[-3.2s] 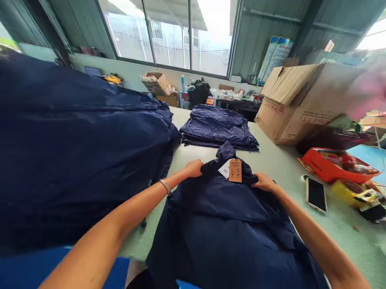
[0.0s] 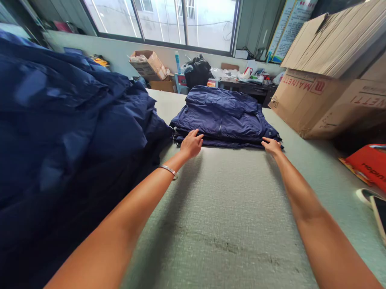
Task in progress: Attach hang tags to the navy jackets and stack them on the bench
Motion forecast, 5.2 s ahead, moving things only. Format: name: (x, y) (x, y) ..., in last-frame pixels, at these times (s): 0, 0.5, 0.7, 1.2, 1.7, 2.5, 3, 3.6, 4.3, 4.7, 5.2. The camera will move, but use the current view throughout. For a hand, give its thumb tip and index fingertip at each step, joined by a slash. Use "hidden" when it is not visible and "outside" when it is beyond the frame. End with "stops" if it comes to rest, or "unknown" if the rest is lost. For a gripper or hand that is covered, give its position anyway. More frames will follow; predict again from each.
navy hooded jacket: (224, 112) (224, 113) (228, 124) (249, 187) (238, 235) (244, 256) (246, 255) stops
left hand: (202, 140)/(203, 136) (207, 147)/(209, 135) (210, 154)/(212, 136) (217, 246)/(218, 247) unknown
right hand: (260, 144)/(260, 140) (262, 139)/(260, 138) (272, 160)/(273, 153) (368, 276)/(354, 270) (277, 205)/(273, 187) (263, 175)/(261, 168) (255, 170)/(250, 168) (258, 178)/(260, 166) (253, 185)/(258, 173) stops

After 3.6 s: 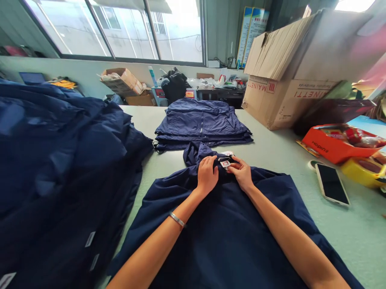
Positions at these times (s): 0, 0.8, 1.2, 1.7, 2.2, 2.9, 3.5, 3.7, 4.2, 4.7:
right hand: (227, 168)/(230, 159) (223, 173)/(228, 164) (223, 172)/(227, 165) (223, 171)/(227, 165) (223, 169)/(227, 165) (223, 169)/(227, 165) (224, 168)/(227, 165) (224, 169)/(226, 166) (223, 172)/(223, 171) (225, 172)/(223, 170)

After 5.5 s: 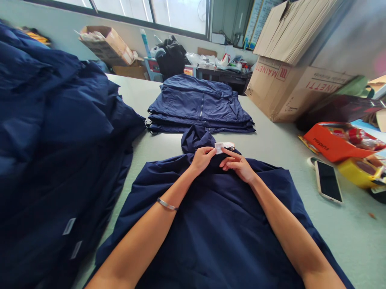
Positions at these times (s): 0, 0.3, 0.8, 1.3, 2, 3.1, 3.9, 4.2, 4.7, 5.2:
brown and white hang tags: (229, 145) (229, 145) (232, 153) (235, 150) (226, 149) (227, 156) (228, 158) (229, 158) stops
left hand: (219, 149)/(220, 153) (218, 150)/(219, 154) (227, 162)/(227, 167) (220, 156)/(222, 158) (213, 150)/(216, 151) (223, 156)/(219, 162) (223, 153)/(219, 159) (223, 153)/(219, 160) (221, 154)/(218, 161) (223, 156)/(219, 165)
right hand: (227, 166)/(220, 150) (232, 156)/(229, 151) (236, 148)/(237, 153) (245, 146)/(245, 151) (238, 152)/(244, 151) (233, 151)/(235, 150) (236, 150)/(236, 149) (236, 150)/(236, 149) (235, 151)/(236, 149) (234, 152)/(232, 150)

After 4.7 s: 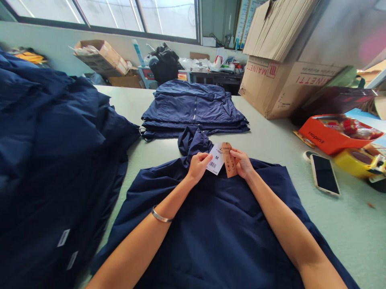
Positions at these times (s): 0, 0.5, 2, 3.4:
brown and white hang tags: (223, 160) (224, 161) (215, 164) (217, 165)
left hand: (214, 155)/(212, 163) (215, 157)/(213, 167) (193, 153)/(197, 151) (164, 185)/(166, 160)
right hand: (228, 152)/(229, 150) (226, 153)/(225, 151) (211, 165)/(212, 155) (260, 188)/(255, 167)

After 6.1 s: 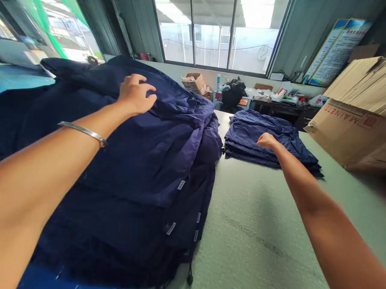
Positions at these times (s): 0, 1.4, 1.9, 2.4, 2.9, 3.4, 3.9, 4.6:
navy hooded jacket: (268, 136) (267, 135) (280, 156) (298, 242) (281, 250) (277, 250) (281, 257) (281, 250)
left hand: (156, 93)/(151, 90) (229, 134)/(227, 136) (248, 148)/(246, 151) (247, 239)/(236, 234) (288, 191)/(292, 186) (280, 194)/(280, 184) (275, 187)/(276, 183) (280, 186)/(286, 185)

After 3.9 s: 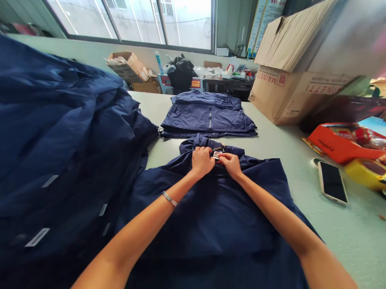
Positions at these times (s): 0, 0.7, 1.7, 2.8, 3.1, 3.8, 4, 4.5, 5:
left hand: (210, 158)/(212, 155) (214, 156)/(218, 154) (211, 150)/(214, 152) (208, 158)/(216, 153) (209, 159)/(216, 154) (212, 157)/(216, 154) (212, 157)/(216, 154) (215, 155)/(216, 155) (216, 154)/(217, 155)
right hand: (218, 157)/(216, 158) (218, 158)/(224, 151) (219, 162)/(222, 150) (218, 160)/(220, 149) (218, 158)/(221, 150) (220, 156)/(224, 150) (220, 156)/(224, 150) (223, 151)/(224, 150) (219, 155)/(222, 153)

